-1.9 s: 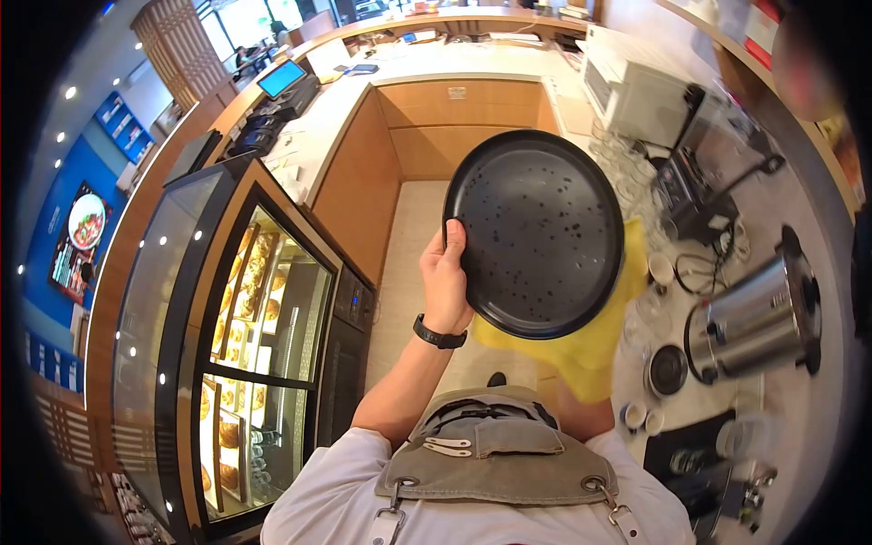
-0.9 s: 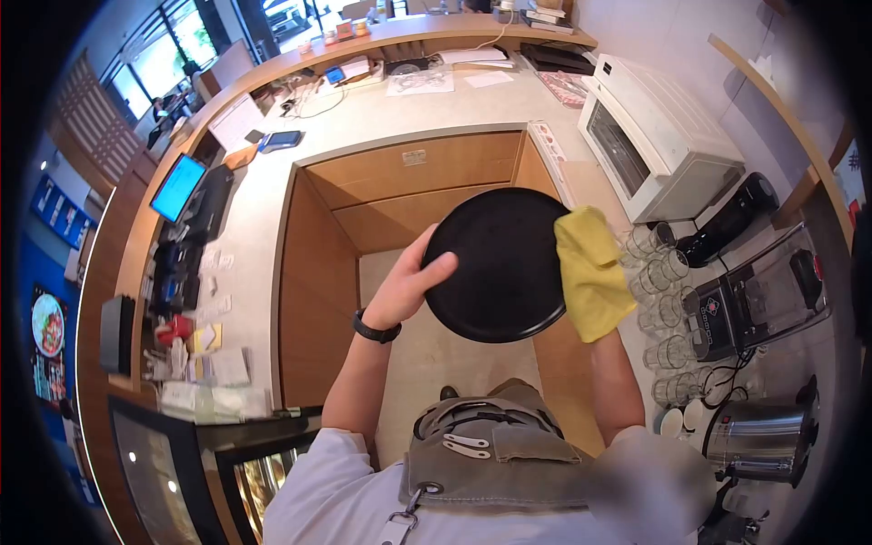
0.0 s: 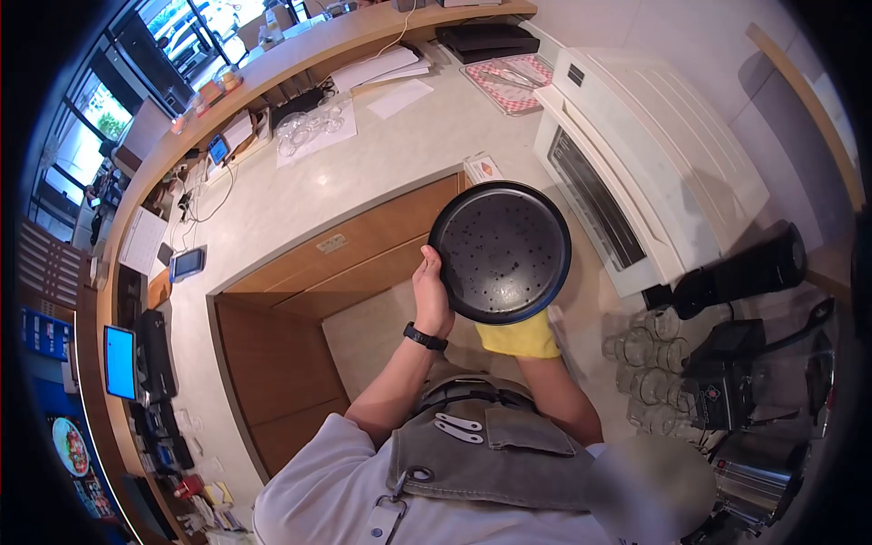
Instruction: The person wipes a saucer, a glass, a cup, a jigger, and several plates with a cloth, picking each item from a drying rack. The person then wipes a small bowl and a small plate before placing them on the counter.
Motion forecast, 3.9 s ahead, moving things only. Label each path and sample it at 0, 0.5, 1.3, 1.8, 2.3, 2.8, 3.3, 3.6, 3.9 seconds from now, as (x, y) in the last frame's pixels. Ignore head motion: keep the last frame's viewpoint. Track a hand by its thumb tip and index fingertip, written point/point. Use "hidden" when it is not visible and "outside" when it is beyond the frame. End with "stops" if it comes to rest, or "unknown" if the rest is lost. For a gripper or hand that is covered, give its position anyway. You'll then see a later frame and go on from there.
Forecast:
yellow cloth: (519, 337) (461, 200) (457, 184) (533, 305) outside outside outside outside outside
flat black rimmed plate: (499, 252) (410, 165) (395, 155) stops
left hand: (426, 243)/(454, 242) (359, 156)/(375, 163) (359, 148)/(355, 150) (368, 146)/(376, 148) outside unknown
right hand: (483, 285)/(485, 259) (437, 196)/(440, 179) (431, 181)/(449, 169) (543, 287)/(536, 282) outside outside outside outside outside

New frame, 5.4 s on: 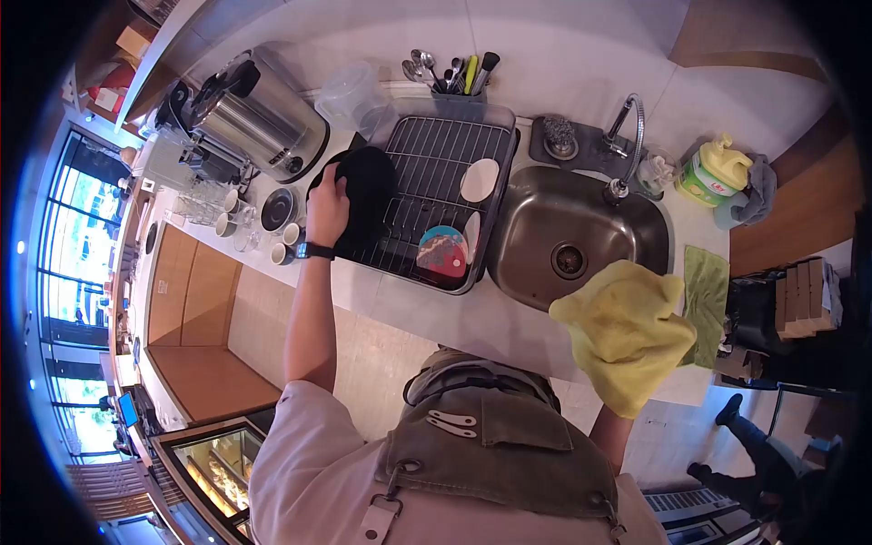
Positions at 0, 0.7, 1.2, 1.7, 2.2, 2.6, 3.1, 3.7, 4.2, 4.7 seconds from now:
yellow cloth: (624, 331) (544, 215) (397, 268) (236, 330) (179, 331) (156, 308) (151, 269) (133, 267) (131, 241) (139, 232)
textured black plate: (365, 191) (499, 224) (362, 291) (191, 310) (157, 332) (131, 298) (140, 279) (119, 270) (118, 243) (136, 226)
left hand: (342, 178)/(339, 164) (469, 249)/(470, 231) (285, 306)/(291, 282) (164, 366)/(167, 351) (140, 372)/(140, 360) (119, 334)/(122, 327) (126, 303)/(128, 295) (110, 293)/(113, 288) (109, 258)/(111, 256) (126, 239)/(128, 236)
right hand: (602, 335)/(640, 291) (494, 256)/(504, 210) (386, 319)/(369, 288) (228, 310)/(216, 299) (167, 311)/(163, 302) (151, 302)/(148, 290) (143, 285)/(138, 277) (127, 267)/(129, 256) (125, 239)/(127, 231) (134, 231)/(136, 223)

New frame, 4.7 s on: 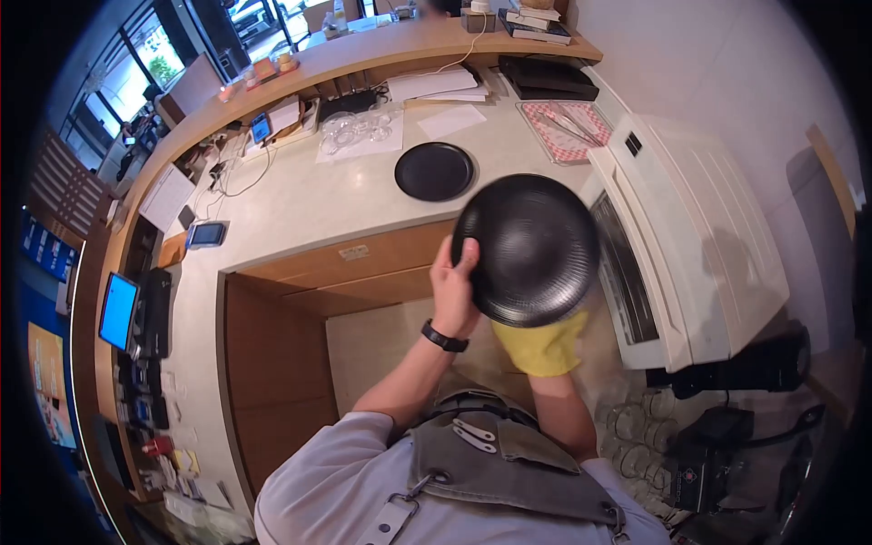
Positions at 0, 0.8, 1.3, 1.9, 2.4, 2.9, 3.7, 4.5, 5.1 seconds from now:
yellow cloth: (542, 343) (505, 259) (509, 269) (533, 323) (533, 503) outside outside hidden hidden
textured black plate: (525, 251) (431, 167) (433, 169) (442, 174) stops
left hand: (473, 241)/(478, 232) (403, 157)/(403, 156) (409, 159)/(400, 152) (419, 155)/(398, 143) (566, 463)/(567, 466) outside unknown
right hand: (526, 290)/(544, 261) (519, 245)/(502, 240) (515, 251)/(501, 244) (533, 313)/(525, 299) (560, 490)/(569, 467) outside outside unknown

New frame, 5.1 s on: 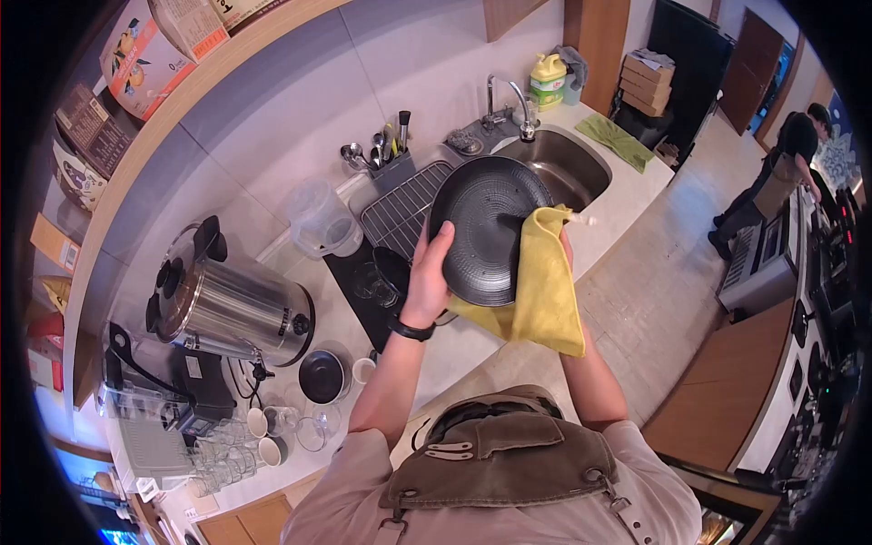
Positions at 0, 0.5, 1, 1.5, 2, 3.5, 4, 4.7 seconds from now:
yellow cloth: (542, 283) (531, 268) (452, 283) (469, 304) (459, 319) (417, 374) (337, 472) outside
textured black plate: (490, 230) (469, 258) (414, 271) (436, 286) (444, 263) (345, 294) (310, 471) outside
left hand: (441, 224)/(454, 205) (418, 266)/(438, 282) (370, 290)/(404, 275) (393, 294)/(421, 295) (370, 288)/(402, 296) (283, 411)/(294, 363) (360, 530)/(353, 508) unknown
right hand: (552, 223)/(539, 222) (495, 255)/(488, 207) (435, 309)/(440, 284) (453, 301)/(445, 249) (438, 331)/(419, 288) (438, 387)/(448, 335) (315, 463)/(295, 427) outside

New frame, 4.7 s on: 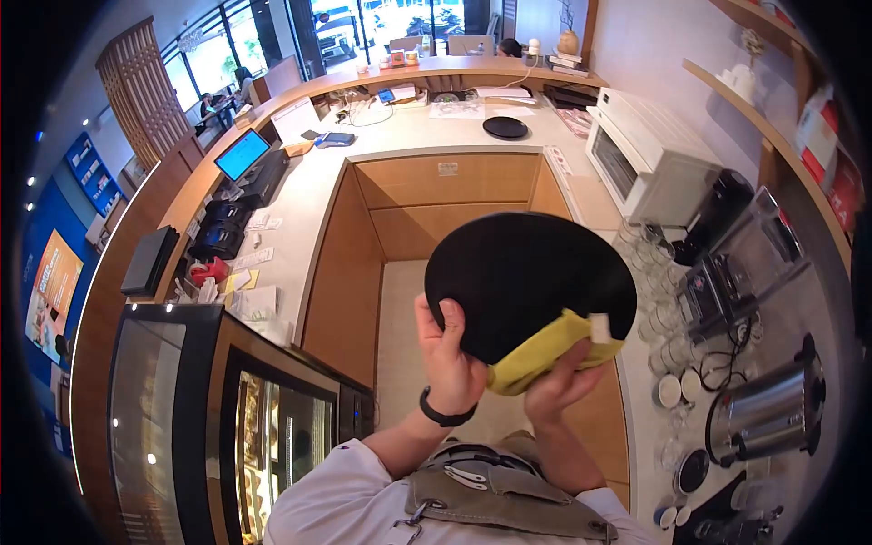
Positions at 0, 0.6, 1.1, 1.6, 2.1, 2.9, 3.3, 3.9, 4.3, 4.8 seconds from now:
yellow cloth: (552, 352) (552, 203) (545, 161) (535, 142) (535, 138) (536, 142) (540, 145) (570, 242) (560, 378) (566, 523)
textured black plate: (530, 289) (518, 143) (500, 110) (499, 117) (501, 121) (505, 126) stops
left hand: (448, 295)/(452, 289) (486, 135)/(487, 133) (478, 110)/(479, 111) (480, 114)/(480, 115) (484, 117)/(484, 118) (486, 121)/(484, 120) (487, 121)/(478, 117) (592, 225)/(589, 232) (614, 373)/(608, 385) (688, 523)/(688, 528)
right hand: (585, 343)/(592, 324) (561, 172)/(528, 173) (561, 148)/(544, 153) (552, 134)/(545, 142) (544, 130)/(541, 138) (538, 137)/(539, 144) (540, 140)/(543, 146) (588, 244)/(589, 244) (548, 380)/(548, 399) (574, 513)/(575, 537)

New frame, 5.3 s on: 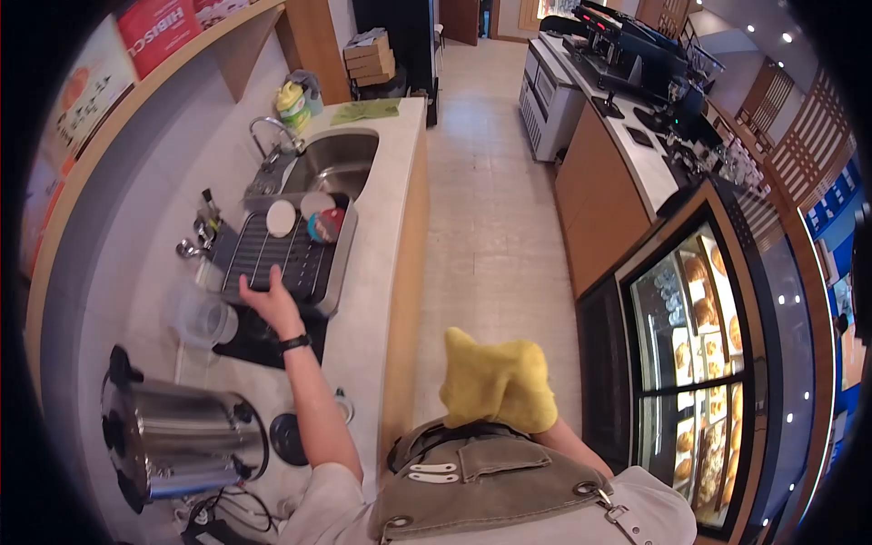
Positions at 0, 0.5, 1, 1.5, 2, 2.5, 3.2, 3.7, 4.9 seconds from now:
yellow cloth: (497, 381) (505, 212) (459, 185) (321, 213) (361, 251) (413, 153) (373, 217) outside hidden
glossy black saucer: (279, 300) (277, 285) (257, 214) (311, 236) (310, 237) (385, 182) (398, 284) outside hidden
left hand: (272, 267)/(246, 275) (258, 289)/(232, 285) (230, 225)/(214, 224) (283, 230)/(270, 219) (250, 262)/(238, 239) (374, 159)/(353, 154) (407, 295)/(354, 294) outside unknown
right hand: (488, 383)/(481, 366) (505, 199)/(488, 203) (465, 187)/(437, 177) (323, 233)/(304, 208) (357, 200)/(348, 210) (401, 129)/(392, 120) (360, 215)/(339, 213) outside unknown

